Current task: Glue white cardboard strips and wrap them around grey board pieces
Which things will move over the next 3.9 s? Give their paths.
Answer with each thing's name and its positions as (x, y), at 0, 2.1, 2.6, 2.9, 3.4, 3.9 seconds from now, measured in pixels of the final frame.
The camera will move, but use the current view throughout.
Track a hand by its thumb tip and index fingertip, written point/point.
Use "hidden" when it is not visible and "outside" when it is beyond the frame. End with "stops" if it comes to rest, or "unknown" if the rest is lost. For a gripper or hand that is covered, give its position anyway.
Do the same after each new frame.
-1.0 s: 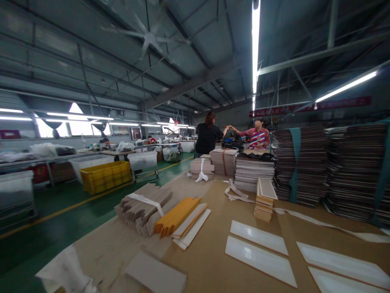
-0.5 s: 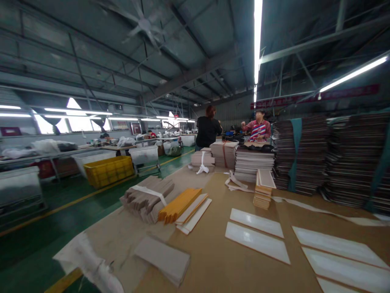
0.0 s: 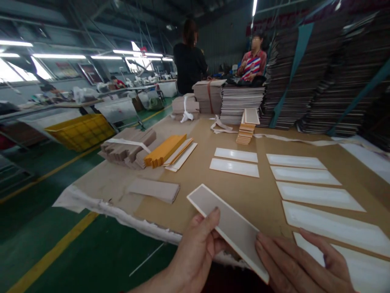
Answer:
white strip with grey board glued on: (230, 228) (250, 116) (249, 116) (246, 114) (235, 115) (235, 115)
right hand: (279, 260)/(251, 253) (256, 117)/(259, 121) (239, 119)/(248, 117) (231, 121)/(239, 116) (196, 196)/(197, 208) (218, 213)/(218, 226)

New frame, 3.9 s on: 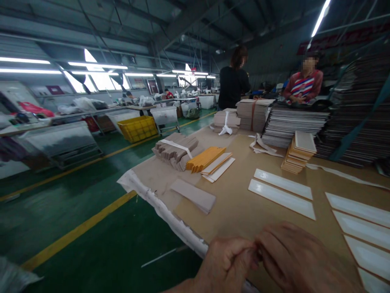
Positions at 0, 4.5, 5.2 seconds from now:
white glued cardboard strip: (282, 199) (280, 264) (274, 260)
grey board piece: (193, 195) (280, 262) (272, 258)
left hand: (253, 251)/(261, 272) (241, 244)/(249, 230) (238, 239)/(247, 229)

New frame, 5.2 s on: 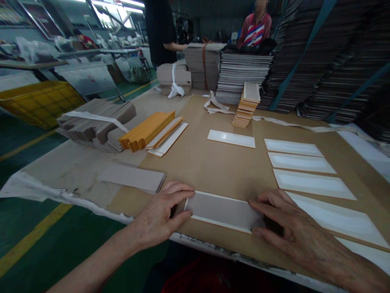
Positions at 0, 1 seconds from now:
left hand: (189, 210)/(198, 197) (187, 210)/(201, 205)

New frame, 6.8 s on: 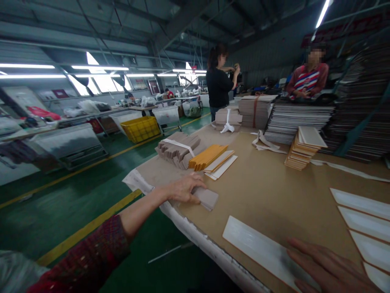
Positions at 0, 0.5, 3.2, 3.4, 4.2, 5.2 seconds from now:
grey board piece: (196, 192) (210, 196) (274, 258) (275, 259) (268, 254) (266, 252)
left hand: (200, 205)/(207, 191) (217, 210)/(219, 193) (234, 242)/(240, 226) (234, 243)/(239, 226) (234, 237)/(238, 229) (233, 237)/(239, 228)

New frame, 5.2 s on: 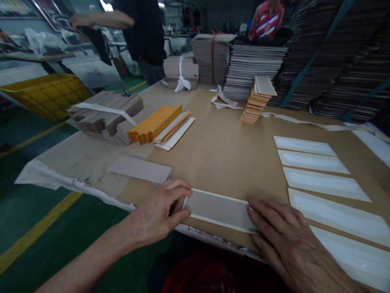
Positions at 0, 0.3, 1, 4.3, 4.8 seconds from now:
white glued cardboard strip: (221, 212) (221, 212) (221, 212) (259, 85) (261, 84)
grey board piece: (221, 209) (223, 210) (223, 210) (259, 84) (262, 83)
left hand: (187, 209)/(194, 198) (195, 220)/(206, 207) (211, 237)/(217, 211) (256, 69)/(267, 86) (247, 75)/(257, 87)
right hand: (258, 234)/(247, 211) (249, 245)/(247, 214) (253, 244)/(246, 214) (266, 76)/(257, 85) (271, 79)/(262, 86)

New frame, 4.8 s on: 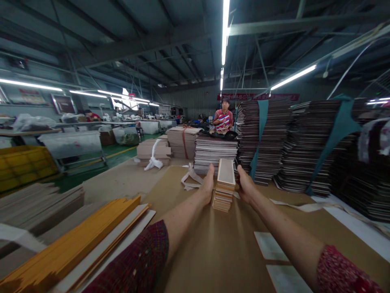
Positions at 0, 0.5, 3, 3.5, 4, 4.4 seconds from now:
right hand: (235, 166)/(229, 170) (243, 169)/(241, 172) unknown

